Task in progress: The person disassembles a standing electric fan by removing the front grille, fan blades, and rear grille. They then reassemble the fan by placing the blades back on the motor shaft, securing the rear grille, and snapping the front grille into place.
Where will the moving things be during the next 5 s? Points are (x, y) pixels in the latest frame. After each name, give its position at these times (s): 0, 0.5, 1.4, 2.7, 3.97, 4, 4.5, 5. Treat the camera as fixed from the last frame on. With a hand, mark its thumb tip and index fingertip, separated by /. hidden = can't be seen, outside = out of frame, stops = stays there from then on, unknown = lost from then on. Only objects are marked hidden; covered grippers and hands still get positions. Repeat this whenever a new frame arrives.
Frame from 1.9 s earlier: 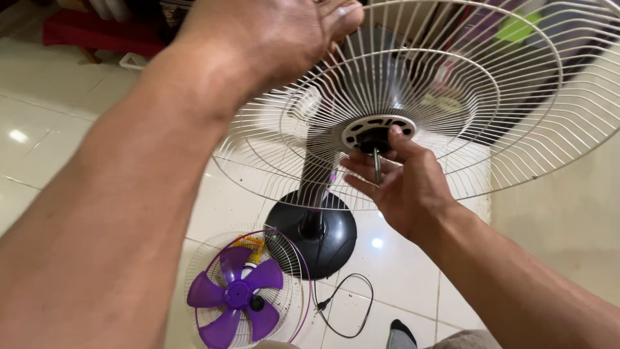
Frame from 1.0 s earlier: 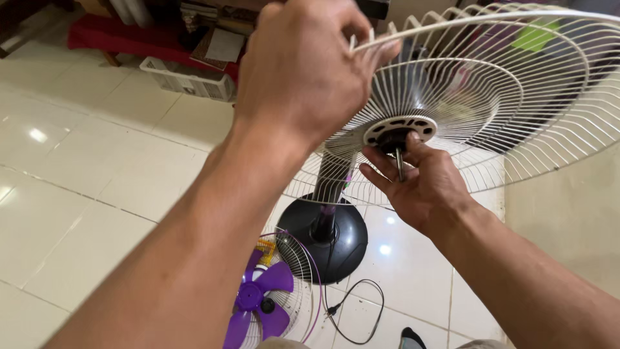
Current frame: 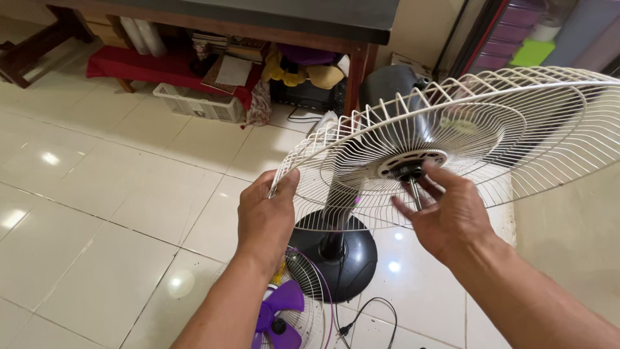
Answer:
white wire rear fan grille: (426, 150) (430, 149) (427, 156) (429, 165) (403, 205) (401, 208) (378, 285) (254, 288)
black grille lock nut: (408, 172) (409, 169) (409, 172) (411, 180) (426, 272) (424, 275) (406, 323) (364, 307)
left hand: (297, 173)/(303, 174) (297, 171)/(294, 177) (299, 184)/(302, 180) (301, 193)/(302, 184) (281, 233)/(286, 225) (278, 234)/(283, 226) (245, 275)/(258, 267) (139, 334)/outside
right hand: (431, 167)/(422, 172) (429, 167)/(417, 171) (432, 164)/(427, 176) (433, 178)/(415, 189) (440, 252)/(425, 265) (440, 256)/(424, 269) (425, 305)/(404, 316) (375, 285)/(369, 301)

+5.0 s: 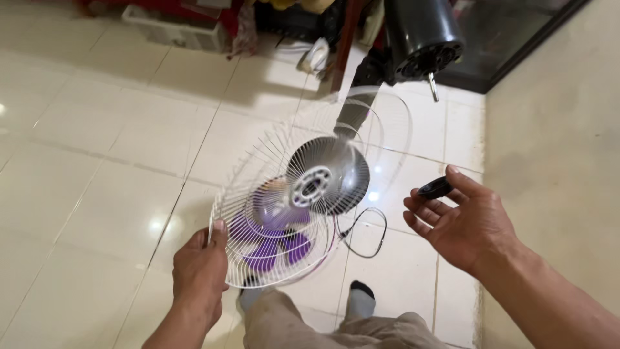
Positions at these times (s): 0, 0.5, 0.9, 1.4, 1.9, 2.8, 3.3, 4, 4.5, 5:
white wire rear fan grille: (310, 186) (239, 205) (243, 214) (251, 223) (262, 220) (293, 232) stops
black grille lock nut: (435, 188) (364, 213) (332, 230) (305, 233) (300, 241) stops
left hand: (222, 222)/(229, 237) (198, 258)/(218, 276) (206, 250)/(223, 269) (229, 260)/(241, 268) (241, 270)/(248, 276) (271, 224)/(276, 238) (312, 201)/(313, 199) (423, 91)/(398, 72) (407, 56)/(397, 49) (367, 66)/(380, 69)
right hand: (451, 167)/(437, 183) (366, 196)/(364, 212) (327, 223)/(330, 225) (298, 234)/(307, 230) (290, 249)/(302, 238) (305, 219)/(320, 207) (383, 184)/(391, 166) (455, 108)/(450, 86) (433, 108)/(428, 67) (446, 63)/(424, 54)

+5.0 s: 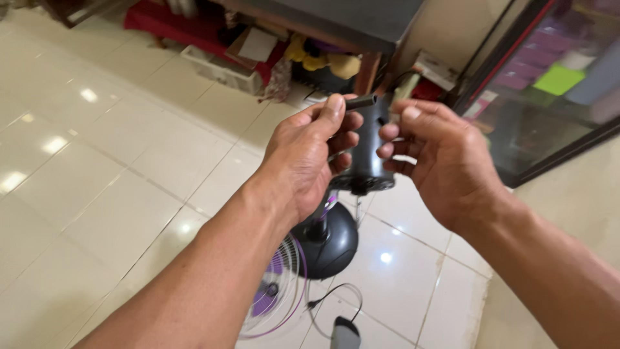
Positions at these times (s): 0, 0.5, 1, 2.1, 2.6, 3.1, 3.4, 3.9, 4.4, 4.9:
white wire rear fan grille: (273, 276) (273, 276) (273, 276) (273, 276) (273, 276) (273, 276) (223, 281) (226, 252) (216, 236) (202, 228)
slim black oscillation knob: (359, 102) (222, 188) (128, 246) (231, 314) (230, 316) (203, 318) stops
left hand: (339, 100)/(354, 108) (219, 178)/(247, 174) (142, 242)/(165, 223) (158, 286)/(164, 280) (194, 300)/(195, 301) (176, 308)/(157, 297) (159, 322)/(144, 320) (168, 274)/(166, 275) (151, 286)/(151, 286) (140, 294)/(139, 290)
right hand: (411, 114)/(399, 106) (262, 156)/(237, 169) (194, 227)/(185, 232) (256, 317)/(256, 318) (246, 318)/(246, 320) (241, 321)/(245, 318) (240, 317)/(250, 312) (231, 316)/(240, 314) (236, 317)/(245, 313) (241, 321)/(246, 312)

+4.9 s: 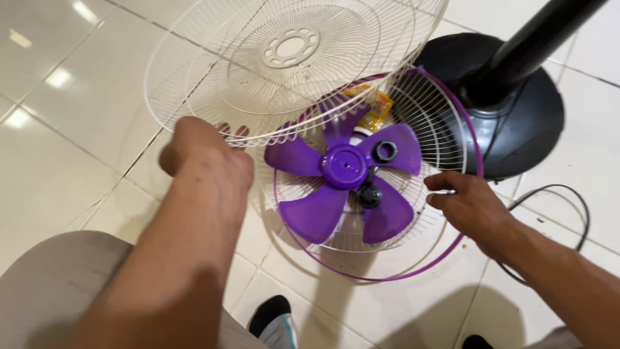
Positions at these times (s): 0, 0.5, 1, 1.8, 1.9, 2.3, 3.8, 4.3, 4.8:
white wire rear fan grille: (293, 50) (293, 110) (316, 121) (337, 122) (340, 123) (337, 124) hidden hidden hidden
black grille lock nut: (385, 152) (385, 152) (385, 152) (379, 211) (379, 212) (401, 202) hidden hidden hidden
purple five-blade fan propeller: (345, 166) (345, 166) (359, 202) (368, 194) stops
purple-rimmed front fan grille: (363, 165) (371, 169) (373, 202) (377, 195) stops
left hand: (204, 135)/(202, 132) (249, 190)/(234, 180) (262, 191)/(241, 172) (271, 182)/(258, 168) (272, 182)/(260, 169) (261, 170)/(255, 163) unknown
right hand: (428, 199)/(427, 185) (407, 262)/(394, 242) (409, 276)/(403, 269) (422, 254)/(411, 230) (423, 274)/(401, 232) (437, 252)/(453, 237) unknown

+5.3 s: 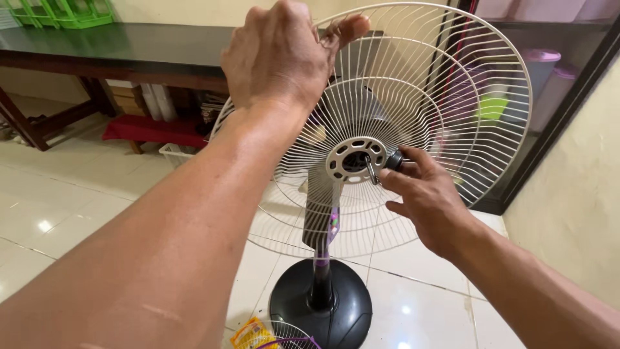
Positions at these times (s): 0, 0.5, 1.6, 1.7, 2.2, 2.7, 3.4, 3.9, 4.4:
white wire rear fan grille: (368, 141) (386, 124) (387, 114) (388, 115) (375, 110) (376, 114) (373, 120) (369, 124) (370, 126)
black grille lock nut: (394, 161) (411, 127) (406, 127) (406, 129) (428, 156) (414, 155) (371, 134) (373, 134) (370, 139)
left hand: (349, 32)/(313, 49) (320, 57)/(280, 95) (254, 103)/(263, 120) (254, 103)/(263, 119) (243, 117)/(256, 128) (244, 114)/(251, 121) (248, 128)/(260, 133) (240, 130)/(255, 127) (249, 135)/(257, 133)
right hand: (381, 171)/(395, 151) (414, 118)/(411, 119) (415, 118)/(406, 121) (415, 118)/(405, 120) (430, 160)/(432, 145) (404, 168)/(418, 144) (384, 126)/(369, 148) (360, 140)/(385, 134) (396, 126)/(375, 154)

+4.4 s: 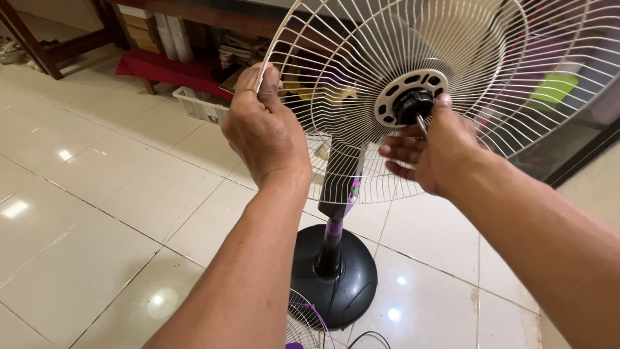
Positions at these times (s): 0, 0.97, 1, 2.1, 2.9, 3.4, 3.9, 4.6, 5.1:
white wire rear fan grille: (417, 87) (425, 93) (427, 96) (452, 90) (446, 109) (445, 111) (438, 111) stops
black grille lock nut: (413, 106) (420, 115) (423, 122) (427, 129) (432, 136) (431, 136) (425, 136) (428, 127) (432, 129)
left hand: (269, 69)/(281, 69) (292, 77)/(299, 81) (294, 77)/(300, 80) (308, 83)/(309, 88) (315, 126)/(328, 112) (311, 119)/(325, 109) (310, 126)/(313, 112) (306, 149)/(319, 134) (305, 155)/(318, 145)
right hand: (448, 95)/(413, 125) (415, 115)/(418, 122) (418, 115)/(416, 125) (454, 129)/(425, 137) (454, 136)/(435, 141) (451, 142)/(428, 142) (443, 135)/(431, 144) (434, 122)/(434, 127) (437, 123)/(449, 126)

